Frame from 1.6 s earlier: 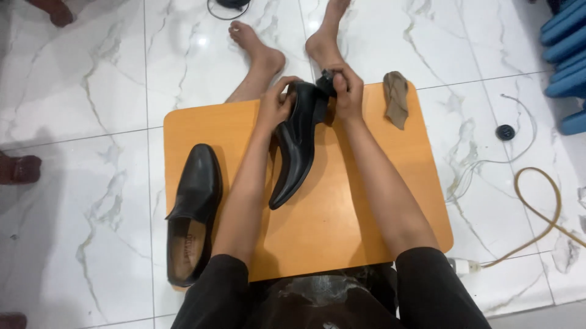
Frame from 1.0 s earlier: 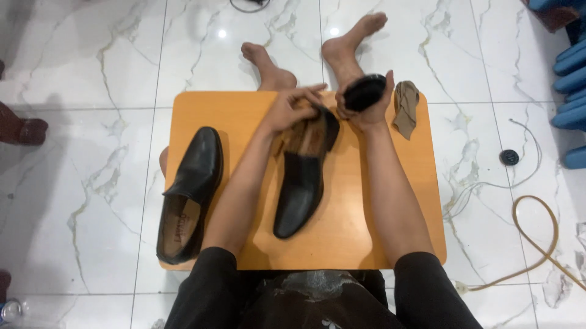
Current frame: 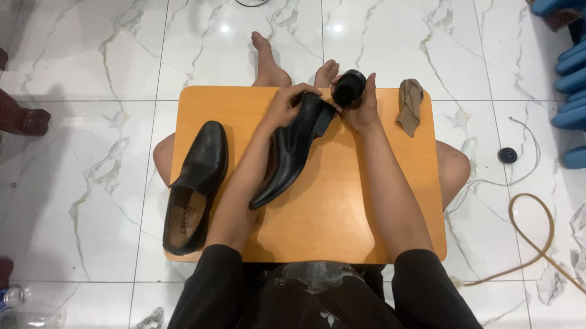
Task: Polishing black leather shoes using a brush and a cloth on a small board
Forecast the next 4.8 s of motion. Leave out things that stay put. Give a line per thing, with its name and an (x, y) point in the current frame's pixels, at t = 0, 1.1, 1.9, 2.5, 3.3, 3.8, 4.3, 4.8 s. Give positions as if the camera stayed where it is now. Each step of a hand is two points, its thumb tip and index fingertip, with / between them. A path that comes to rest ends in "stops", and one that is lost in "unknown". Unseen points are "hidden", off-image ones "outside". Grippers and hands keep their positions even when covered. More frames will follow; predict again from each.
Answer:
black leather shoe: (292, 148) (290, 152) (289, 152) (288, 151) (291, 151) (291, 152) (290, 164) (284, 168)
black shoe polish brush: (348, 88) (346, 96) (344, 95) (332, 94) (324, 95) (327, 94) (293, 127) (289, 155)
left hand: (307, 107)/(321, 95) (314, 113)/(317, 101) (312, 112)/(312, 101) (308, 109)/(313, 99) (307, 111)/(313, 100) (308, 111)/(318, 98) (313, 116)/(317, 102) (316, 113)/(322, 110)
right hand: (381, 79)/(336, 83) (373, 81)/(332, 89) (371, 80)/(329, 89) (351, 84)/(322, 88) (334, 89)/(316, 90) (337, 92)/(323, 88) (277, 148)/(292, 109) (277, 171)/(275, 135)

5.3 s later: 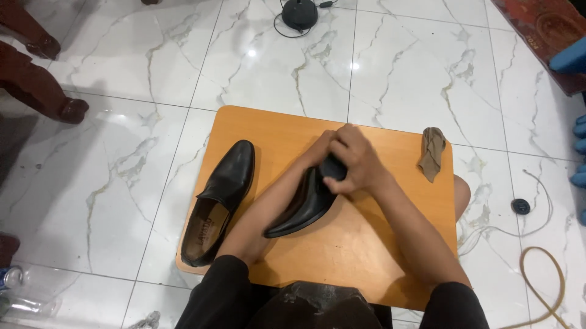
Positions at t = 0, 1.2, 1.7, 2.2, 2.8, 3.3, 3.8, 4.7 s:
black shoe polish brush: (333, 166) (341, 154) (339, 150) (319, 169) (326, 176) (332, 168) (336, 164) (332, 163)
left hand: (339, 147)/(344, 144) (338, 155)/(341, 156) (335, 162)/(343, 145) (339, 145)/(341, 143) (347, 159)/(355, 154) (339, 153)/(338, 152) (341, 152)/(347, 147) (340, 152)/(345, 149)
right hand: (316, 191)/(322, 163) (321, 167)/(333, 147) (318, 160)/(333, 143) (305, 170)/(322, 154) (309, 189)/(315, 163) (310, 181)/(323, 159) (315, 179)/(331, 156) (311, 174)/(329, 154)

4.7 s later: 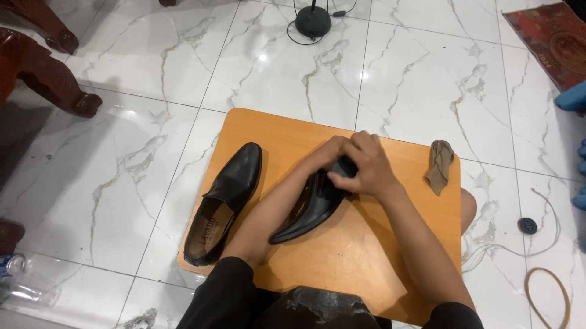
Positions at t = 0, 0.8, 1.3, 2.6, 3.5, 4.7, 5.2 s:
black shoe polish brush: (343, 167) (333, 179) (330, 184) (350, 169) (318, 205) (329, 172) (337, 157)
right hand: (322, 178)/(340, 158) (315, 190)/(328, 166) (313, 194)/(326, 173) (331, 178)/(346, 159) (300, 217)/(307, 190) (313, 180)/(326, 162) (317, 166)/(330, 148)

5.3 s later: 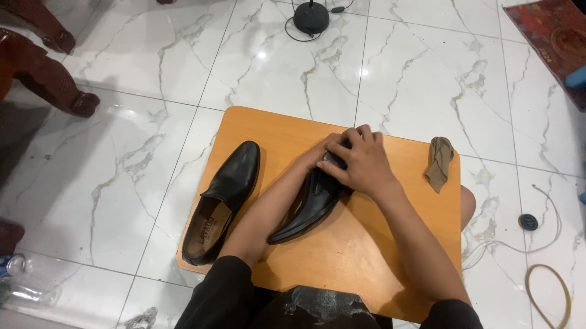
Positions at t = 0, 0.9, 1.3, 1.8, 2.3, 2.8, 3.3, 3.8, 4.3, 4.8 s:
black leather shoe: (317, 196) (321, 196) (321, 199) (315, 201) (323, 198) (327, 195) (329, 200) stops
black shoe polish brush: (335, 159) (357, 148) (360, 153) (342, 178) (366, 150) (371, 152) (373, 150) (371, 154) (373, 152) (375, 151)
right hand: (318, 166)/(329, 151) (343, 150)/(347, 139) (349, 154)/(350, 143) (329, 189)/(335, 163) (355, 146)/(357, 135) (378, 142)/(367, 138) (380, 143)/(364, 138) (368, 146)/(357, 141) (386, 141)/(362, 134) (381, 138)/(363, 139)

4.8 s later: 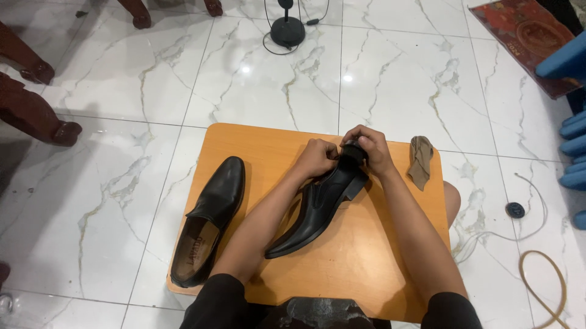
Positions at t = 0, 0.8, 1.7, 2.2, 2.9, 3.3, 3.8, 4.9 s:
right hand: (358, 139)/(342, 141) (358, 134)/(337, 143) (361, 134)/(340, 141) (360, 132)/(338, 141) (362, 131)/(337, 140) (366, 135)/(336, 139) (366, 141)/(343, 134) (370, 146)/(348, 132)

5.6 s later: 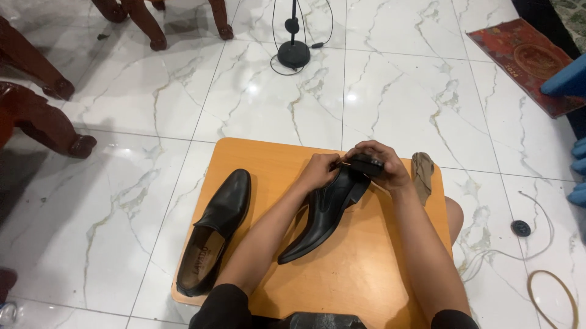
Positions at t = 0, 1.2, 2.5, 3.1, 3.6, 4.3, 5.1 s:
black shoe polish brush: (365, 164) (360, 163) (353, 166) (350, 168) (355, 170) (367, 166) (363, 166)
right hand: (385, 165)/(356, 145) (378, 166)/(352, 152) (357, 170)/(344, 155) (353, 162)/(340, 155) (362, 177)/(344, 163) (373, 171)/(354, 159) (370, 172)/(352, 155)

